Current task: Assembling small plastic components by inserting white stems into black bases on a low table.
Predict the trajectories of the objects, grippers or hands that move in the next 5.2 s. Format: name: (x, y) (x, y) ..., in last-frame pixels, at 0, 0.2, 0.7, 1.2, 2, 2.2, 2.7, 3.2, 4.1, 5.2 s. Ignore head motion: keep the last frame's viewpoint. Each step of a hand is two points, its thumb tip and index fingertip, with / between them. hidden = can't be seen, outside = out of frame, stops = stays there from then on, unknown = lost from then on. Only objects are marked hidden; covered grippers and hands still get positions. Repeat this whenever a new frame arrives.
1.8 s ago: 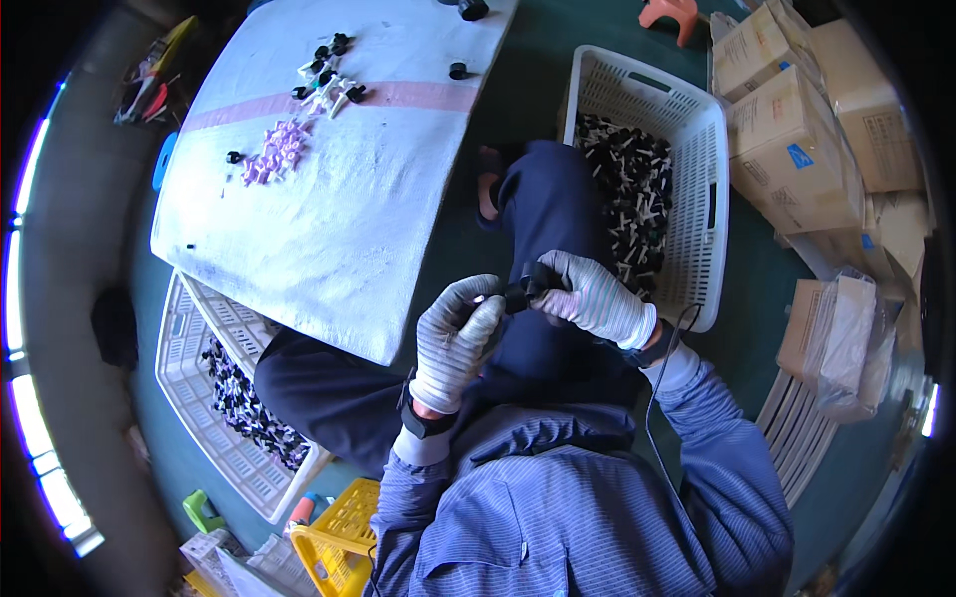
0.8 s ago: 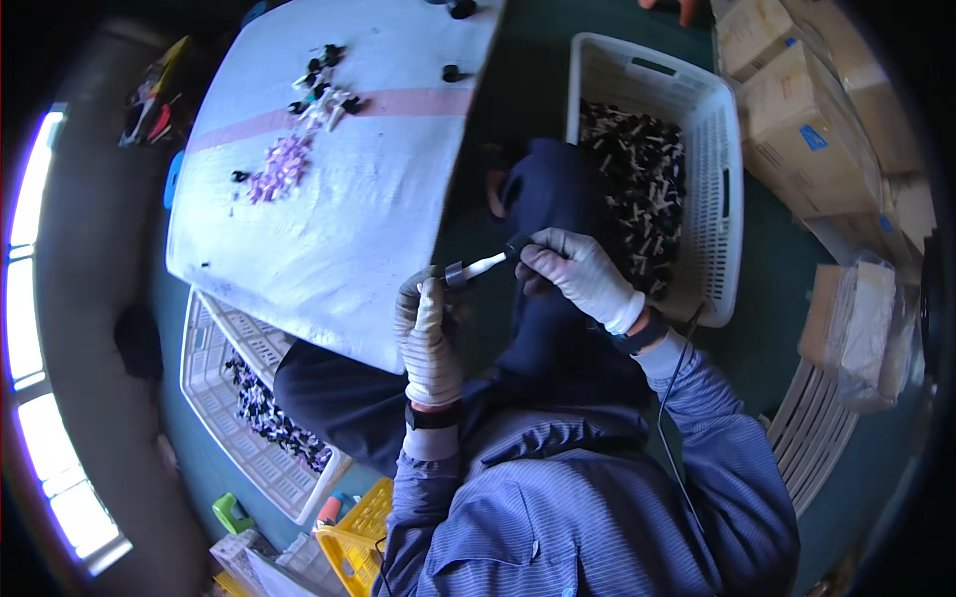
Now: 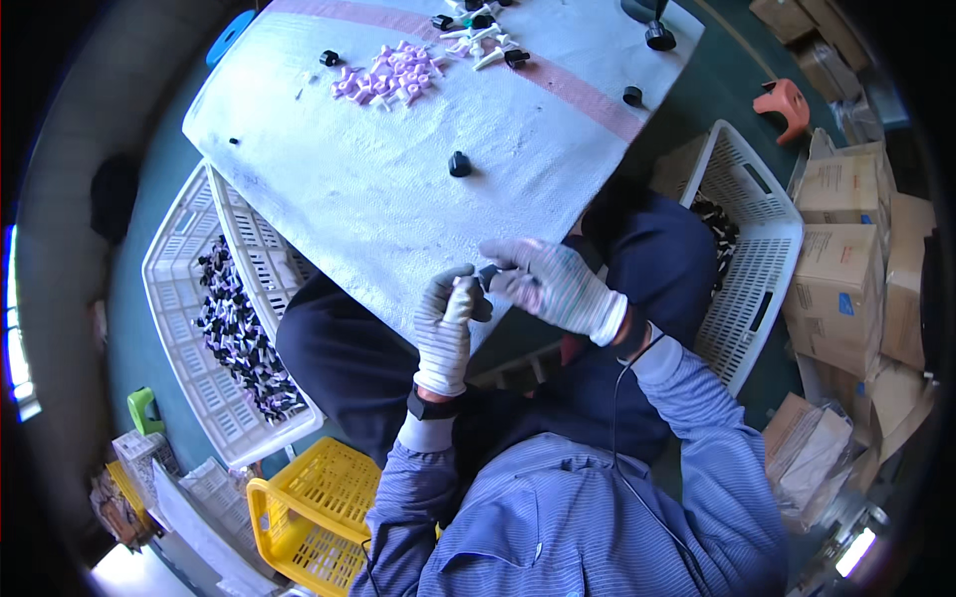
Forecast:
black base with white stem: (488, 276) (519, 314) (544, 399) (597, 387) (678, 364) (716, 366) (736, 349) (731, 349) (715, 340) hidden
left hand: (465, 285)/(470, 273) (500, 315)/(504, 301) (525, 401)/(526, 391) (547, 440)/(550, 430) (459, 417)/(458, 402) (474, 411)/(473, 397) (471, 369)/(467, 346) (473, 342)/(471, 324) (460, 339)/(459, 323) (460, 340)/(461, 325)
right hand: (502, 279)/(493, 247) (508, 333)/(496, 296) (542, 410)/(546, 387) (563, 447)/(559, 435) (672, 366)/(656, 359) (732, 341)/(710, 337) (756, 333)/(738, 325) (742, 331)/(736, 322) (710, 341)/(720, 328) (700, 356)/(701, 332)

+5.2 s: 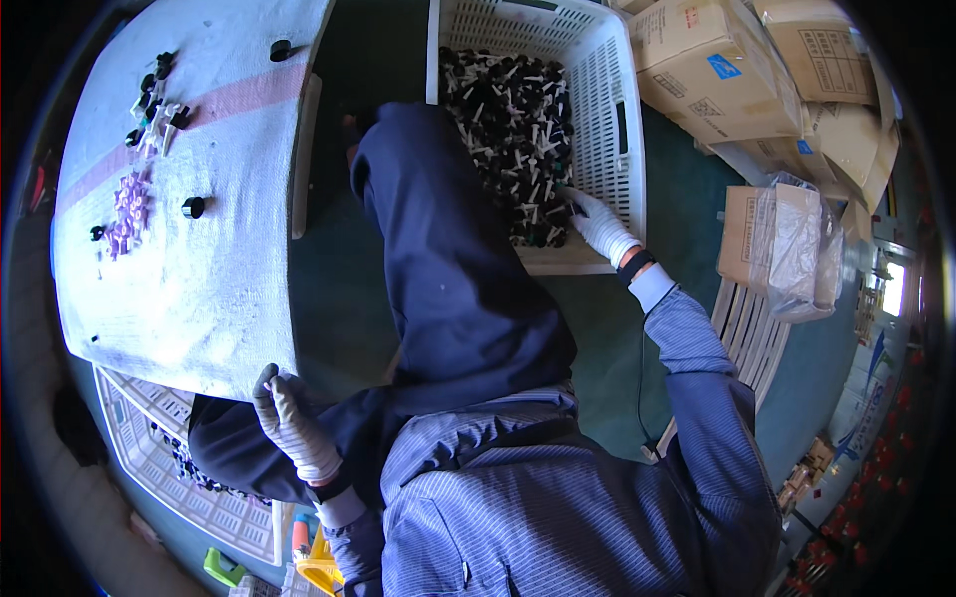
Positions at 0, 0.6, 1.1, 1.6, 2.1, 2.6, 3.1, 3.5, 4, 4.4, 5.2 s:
black plastic base: (193, 206) (193, 206) (193, 206) (193, 206) (193, 206) (193, 206) (193, 206) (200, 209) (210, 235) (203, 276) (216, 294)
white stem with metal pin: hidden hidden hidden hidden hidden (524, 148) (273, 184) (232, 204) (232, 224) (234, 264) hidden
small pink plastic cap: hidden hidden hidden hidden (290, 291) (201, 276) (172, 259) (154, 241) stops
left hand: (278, 383)/(275, 368) (255, 377)/(252, 359) (250, 348)/(249, 332) (239, 335)/(240, 317) (267, 309)/(274, 280) (205, 286)/(199, 267) (199, 271)/(170, 255) (215, 228)/(199, 194) (232, 241)/(218, 216) (224, 281)/(217, 254) (225, 295)/(229, 269)
right hand: (575, 217)/(560, 192) (579, 224)/(582, 214) (581, 219)/(586, 201) (583, 224)/(591, 215) (570, 216)/(563, 213) (543, 150)/(525, 148) (286, 178)/(283, 176) (245, 201)/(240, 202) (247, 214)/(240, 213) (234, 261)/(251, 264) (245, 287)/(255, 279)

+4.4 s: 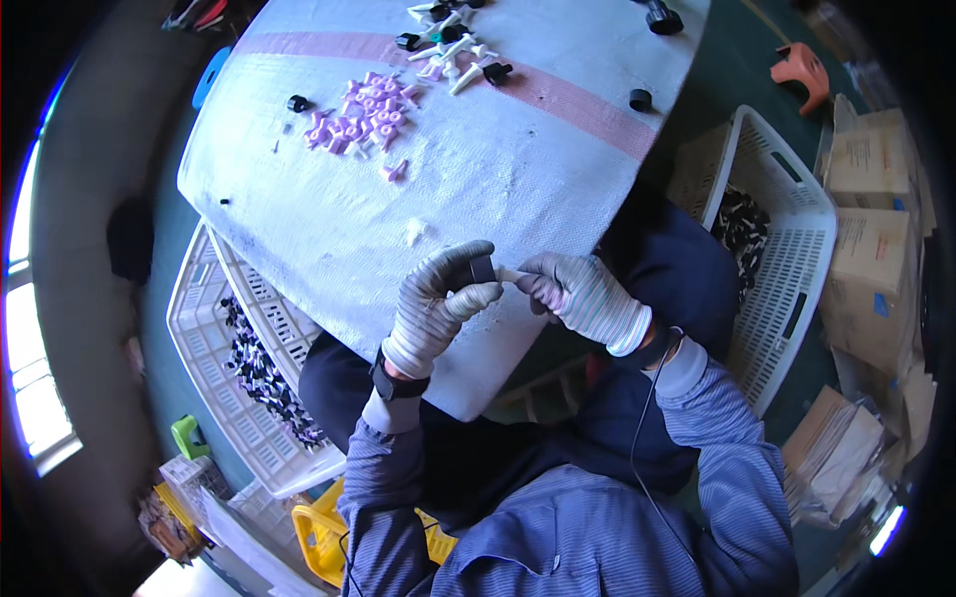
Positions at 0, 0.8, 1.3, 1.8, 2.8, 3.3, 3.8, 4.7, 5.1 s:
black plastic base: (478, 270) (464, 290) (466, 290) (463, 288) (437, 294) (445, 288) (441, 301) (428, 317) (426, 318)
left hand: (496, 289)/(487, 248) (486, 300)/(486, 267) (493, 302)/(495, 269) (486, 299)/(496, 272) (461, 297)/(488, 287) (466, 279)/(487, 270) (476, 295)/(463, 269) (453, 302)/(438, 289) (452, 301)/(439, 293)
right hand: (521, 278)/(518, 282) (499, 299)/(506, 294) (502, 298)/(510, 305) (497, 300)/(497, 292) (493, 316)/(486, 330) (485, 303)/(478, 289) (477, 313)/(468, 291) (437, 216)/(431, 200) (451, 230)/(451, 218)

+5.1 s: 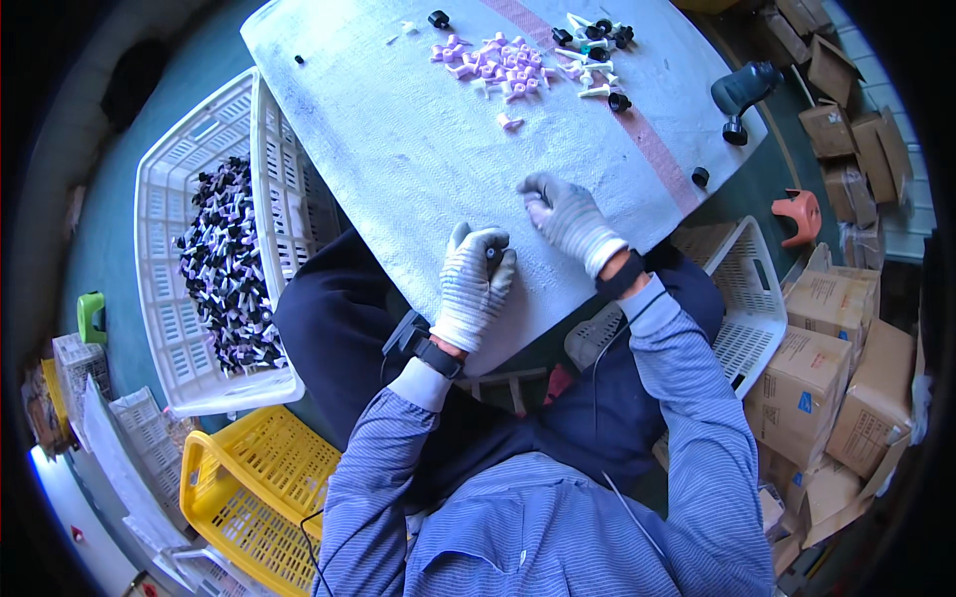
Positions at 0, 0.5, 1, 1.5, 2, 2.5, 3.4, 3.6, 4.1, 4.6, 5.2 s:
black plastic base: (493, 255) (494, 252) (493, 256) hidden hidden hidden hidden hidden hidden hidden (296, 410)
left hand: (510, 253)/(502, 240) (508, 254)/(504, 239) (506, 256)/(506, 239) (519, 259)/(506, 232) (521, 262)/(501, 228) (462, 221)/(466, 203) (450, 231)/(468, 220) (464, 236)/(477, 218) (464, 246)/(484, 233) (489, 237)/(487, 217) (307, 397)/(310, 377)
right hand: (530, 195)/(529, 186) (507, 236)/(502, 221) (505, 252)/(497, 234) (512, 267)/(495, 242) (507, 271)/(494, 238) (476, 262)/(482, 242) (420, 227)/(444, 228) (423, 235)/(449, 237) (424, 235)/(451, 236) (458, 199)/(448, 202) (515, 250)/(511, 243)

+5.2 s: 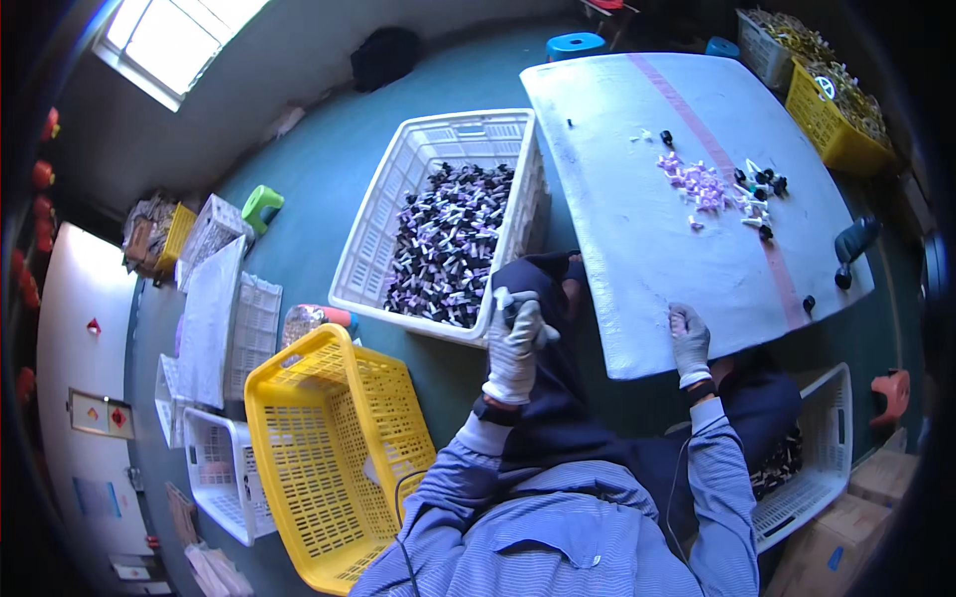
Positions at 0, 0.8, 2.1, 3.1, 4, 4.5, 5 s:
black plastic base: (509, 310) (463, 326) hidden hidden hidden hidden hidden
left hand: (529, 303)/(533, 297) (441, 322)/(454, 309) (492, 303)/(487, 307) (241, 414)/(242, 415) (235, 467)/(236, 465) (376, 442)/(365, 446) (401, 440)/(388, 443)
right hand: (675, 313)/(674, 309) (680, 323)/(679, 312) (682, 332)/(682, 316) (690, 330)/(690, 318) (678, 327)/(676, 316) (677, 330)/(676, 318) (679, 339)/(678, 325)

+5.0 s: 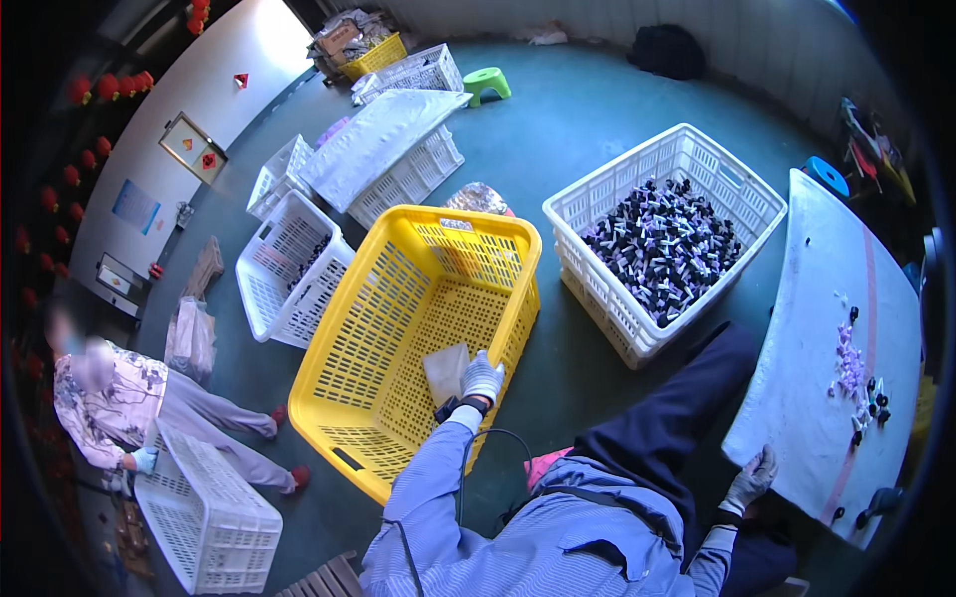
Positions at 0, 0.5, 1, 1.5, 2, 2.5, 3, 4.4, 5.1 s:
left hand: (501, 365)/(485, 358) (502, 364)/(485, 354) (499, 361)/(483, 352) (493, 360)/(479, 353) (488, 360)/(476, 353) (488, 359)/(476, 351) (484, 354)/(475, 344) (791, 329)/(779, 334) (802, 458)/(801, 455)

